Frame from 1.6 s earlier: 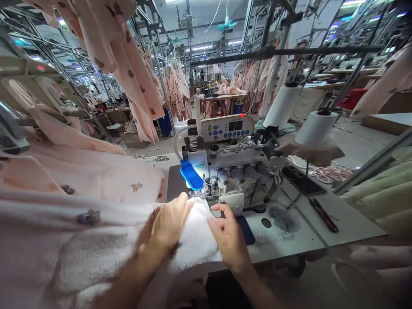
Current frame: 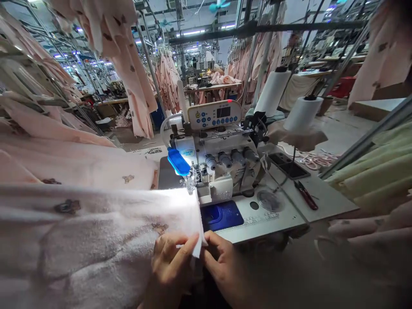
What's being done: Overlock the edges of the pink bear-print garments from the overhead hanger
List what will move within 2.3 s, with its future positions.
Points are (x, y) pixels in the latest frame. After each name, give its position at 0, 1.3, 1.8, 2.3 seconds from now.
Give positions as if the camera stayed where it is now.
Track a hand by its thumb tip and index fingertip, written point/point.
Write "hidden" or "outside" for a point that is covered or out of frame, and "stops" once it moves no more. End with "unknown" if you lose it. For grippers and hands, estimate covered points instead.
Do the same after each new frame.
pink bear-print garment: (90, 240) (86, 234) (103, 222) (104, 210)
left hand: (191, 253)/(196, 238) (192, 244)/(201, 226) (173, 220)/(188, 201) (177, 187)/(187, 182)
right hand: (200, 249)/(200, 258) (210, 240)/(205, 243) (202, 213)/(195, 209) (208, 203)/(203, 201)

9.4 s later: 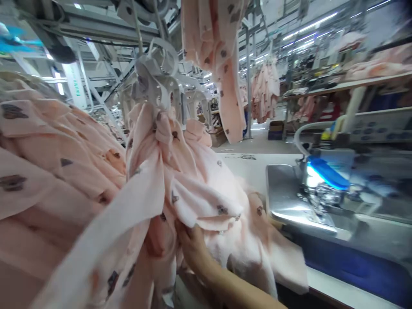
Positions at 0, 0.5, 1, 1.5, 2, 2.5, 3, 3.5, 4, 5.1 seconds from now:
pink bear-print garment: (180, 197) (177, 191) (206, 195) (213, 189) (230, 188) (229, 188) (243, 188) (238, 199) (237, 198) (236, 189)
right hand: (177, 214)/(169, 222) (261, 266)/(260, 261) (334, 234)/(329, 244) (339, 226)/(342, 214) (348, 229)/(335, 244) (336, 236)/(324, 234) (337, 236)/(337, 217) (319, 256)/(320, 269) (358, 285)/(338, 285) (343, 221)/(334, 218)

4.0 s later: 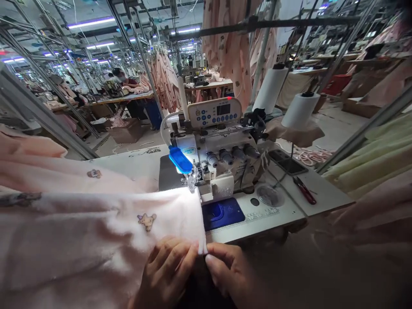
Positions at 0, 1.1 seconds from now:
pink bear-print garment: (84, 245) (96, 221)
left hand: (189, 265)/(199, 249) (177, 203)/(187, 187)
right hand: (206, 253)/(198, 262) (200, 198)/(196, 198)

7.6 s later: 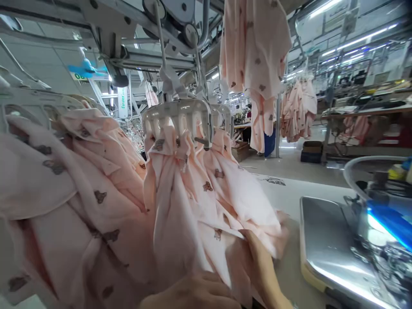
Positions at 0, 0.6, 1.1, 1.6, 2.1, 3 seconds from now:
pink bear-print garment: (190, 227) (228, 207) (258, 217) (252, 221) (250, 220) (264, 236)
right hand: (244, 243)/(237, 237) outside outside outside outside/(393, 293) outside

